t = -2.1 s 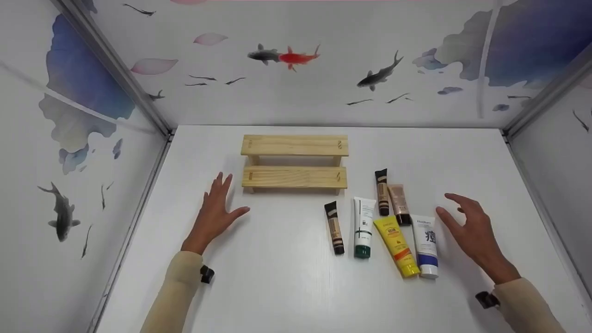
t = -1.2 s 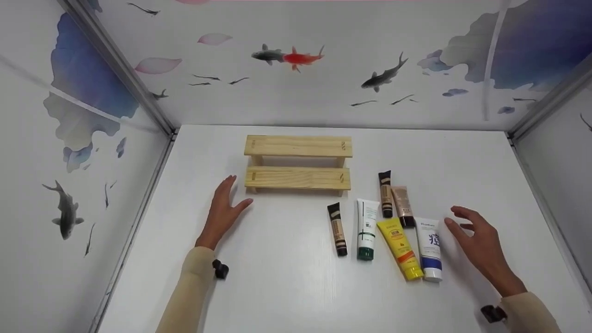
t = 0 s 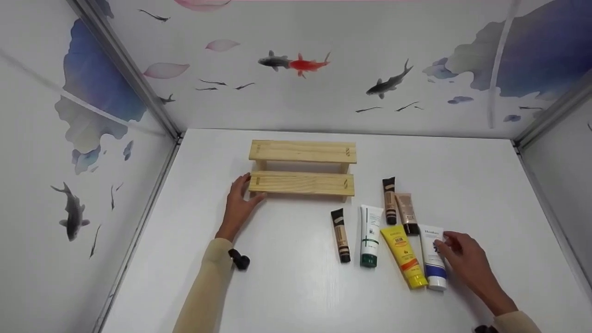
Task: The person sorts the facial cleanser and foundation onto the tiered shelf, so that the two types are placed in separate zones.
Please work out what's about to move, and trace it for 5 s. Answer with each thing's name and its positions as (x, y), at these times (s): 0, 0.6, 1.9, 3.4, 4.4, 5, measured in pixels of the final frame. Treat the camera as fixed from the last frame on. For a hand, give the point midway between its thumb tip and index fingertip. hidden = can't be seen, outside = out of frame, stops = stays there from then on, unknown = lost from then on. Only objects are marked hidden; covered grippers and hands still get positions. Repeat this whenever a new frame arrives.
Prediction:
white and blue cleanser tube: (433, 257) (433, 257) (434, 258) (443, 239) (438, 214) (435, 201)
right hand: (441, 237) (438, 241) (437, 246) (449, 236) (443, 212) (438, 200)

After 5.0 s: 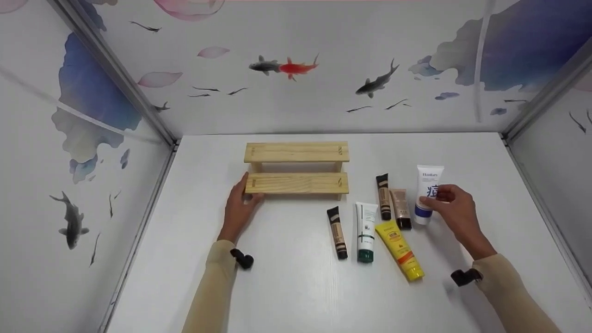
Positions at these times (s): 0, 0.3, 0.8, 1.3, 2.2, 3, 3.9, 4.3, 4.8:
white and blue cleanser tube: (426, 194) (422, 187) (415, 178) (407, 172) (402, 163) (392, 156) (376, 153) (374, 150) (370, 147)
right hand: (430, 193) (424, 186) (418, 177) (411, 171) (406, 162) (394, 157) (379, 153) (377, 151) (373, 148)

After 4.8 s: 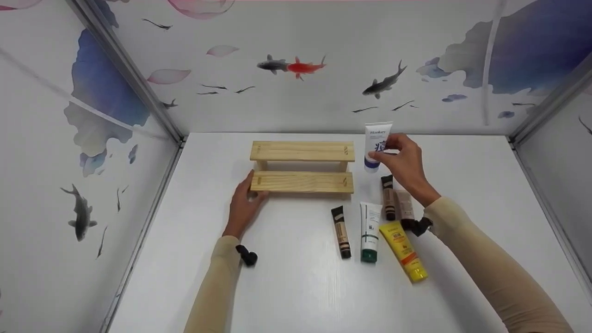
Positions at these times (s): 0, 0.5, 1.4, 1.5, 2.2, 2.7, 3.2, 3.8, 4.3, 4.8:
white and blue cleanser tube: (376, 147) (368, 145) (361, 145) (359, 145) (344, 143) (328, 141) (315, 136) (309, 136) (302, 136) (291, 135)
right hand: (379, 148) (372, 146) (365, 146) (364, 146) (348, 144) (333, 143) (320, 139) (314, 138) (307, 138) (295, 136)

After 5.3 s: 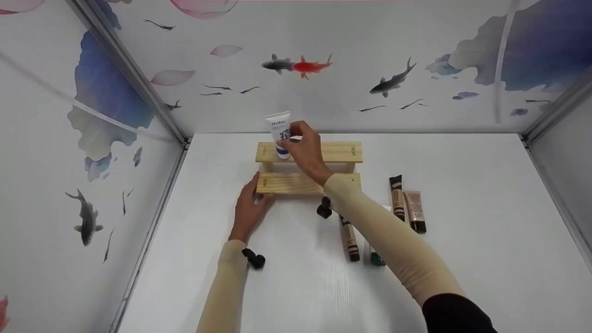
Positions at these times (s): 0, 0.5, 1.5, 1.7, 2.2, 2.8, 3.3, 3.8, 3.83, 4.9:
right hand: (286, 136) (278, 136) (277, 136) (278, 136) (294, 134) (315, 136) (321, 140) (329, 143) (329, 143) (378, 145)

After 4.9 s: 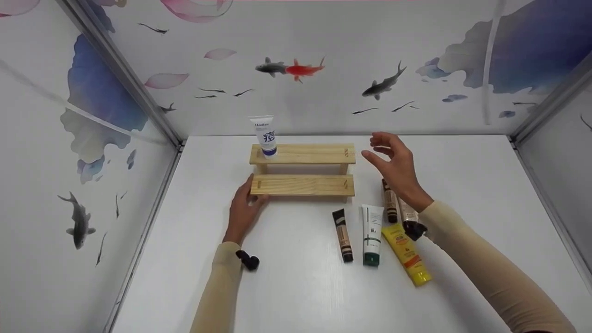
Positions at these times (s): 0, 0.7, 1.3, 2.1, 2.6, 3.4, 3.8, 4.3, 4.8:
right hand: (370, 146) (400, 156) (419, 174) (421, 210) (419, 221) (414, 235) (412, 240) (408, 245) (406, 248)

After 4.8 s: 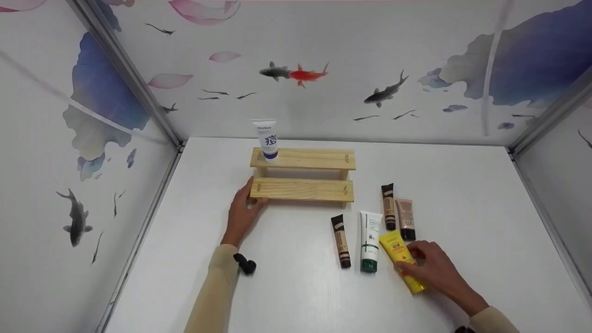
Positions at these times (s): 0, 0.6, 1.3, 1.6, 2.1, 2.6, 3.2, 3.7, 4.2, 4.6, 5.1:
yellow cleanser tube: (403, 263) (404, 262) (409, 254) (413, 245) (413, 232) (409, 219) (408, 203) (408, 195) (412, 181) (412, 174) (404, 166)
right hand: (403, 255) (404, 256) (412, 247) (416, 239) (416, 226) (412, 214) (413, 199) (413, 191) (416, 179) (416, 172) (409, 164)

